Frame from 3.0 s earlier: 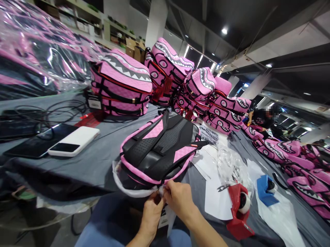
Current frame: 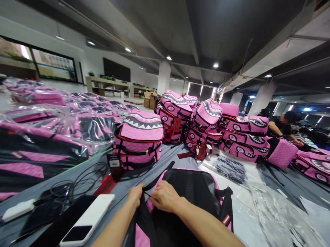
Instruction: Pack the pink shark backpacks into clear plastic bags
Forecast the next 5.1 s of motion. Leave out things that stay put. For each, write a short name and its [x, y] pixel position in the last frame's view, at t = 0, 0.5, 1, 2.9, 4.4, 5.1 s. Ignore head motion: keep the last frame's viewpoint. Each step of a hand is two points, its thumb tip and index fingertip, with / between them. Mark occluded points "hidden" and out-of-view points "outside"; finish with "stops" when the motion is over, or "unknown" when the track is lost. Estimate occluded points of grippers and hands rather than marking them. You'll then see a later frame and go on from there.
pink shark backpack: [186, 209] [182, 218] [188, 203] [183, 202] [175, 220] [171, 209]
left hand: [144, 176]/[145, 183] [153, 167]/[151, 168] [186, 170]/[182, 170] [179, 169]/[175, 170] [186, 209]/[185, 195] [188, 208]/[188, 196]
right hand: [148, 200]/[154, 202] [154, 177]/[153, 167] outside [191, 181]/[193, 171] [197, 181]/[195, 172] [163, 181]/[164, 181]

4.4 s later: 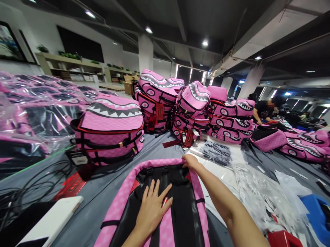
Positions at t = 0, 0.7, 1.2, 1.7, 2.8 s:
pink shark backpack: [160, 209] [148, 201] [150, 190] [153, 197] [148, 237]
left hand: [171, 198]/[170, 184] [173, 196]/[173, 184] [172, 198]/[173, 185] [173, 179]/[170, 174] [162, 228]/[168, 219]
right hand: [183, 168]/[181, 160] [145, 174]/[146, 173] [146, 170]/[143, 164] [147, 215]/[141, 201] outside

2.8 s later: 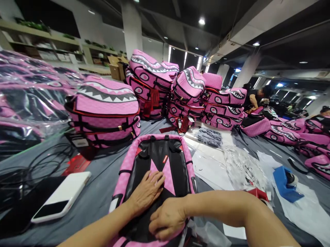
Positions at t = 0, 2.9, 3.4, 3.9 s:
pink shark backpack: [156, 185] [153, 191] stops
clear plastic bag: hidden hidden [177, 162] [172, 177]

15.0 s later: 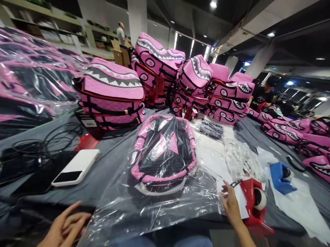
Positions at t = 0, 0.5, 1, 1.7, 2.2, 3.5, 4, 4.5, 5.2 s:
pink shark backpack: [164, 151] [164, 151] [164, 151] [170, 154] [167, 151] hidden hidden [162, 152] [161, 152]
clear plastic bag: [160, 172] [161, 166] [162, 162] [166, 159] [165, 160] hidden hidden [159, 158] [160, 160]
right hand: [219, 191]/[218, 184] [223, 188]/[218, 190] [215, 176]/[211, 180] unknown

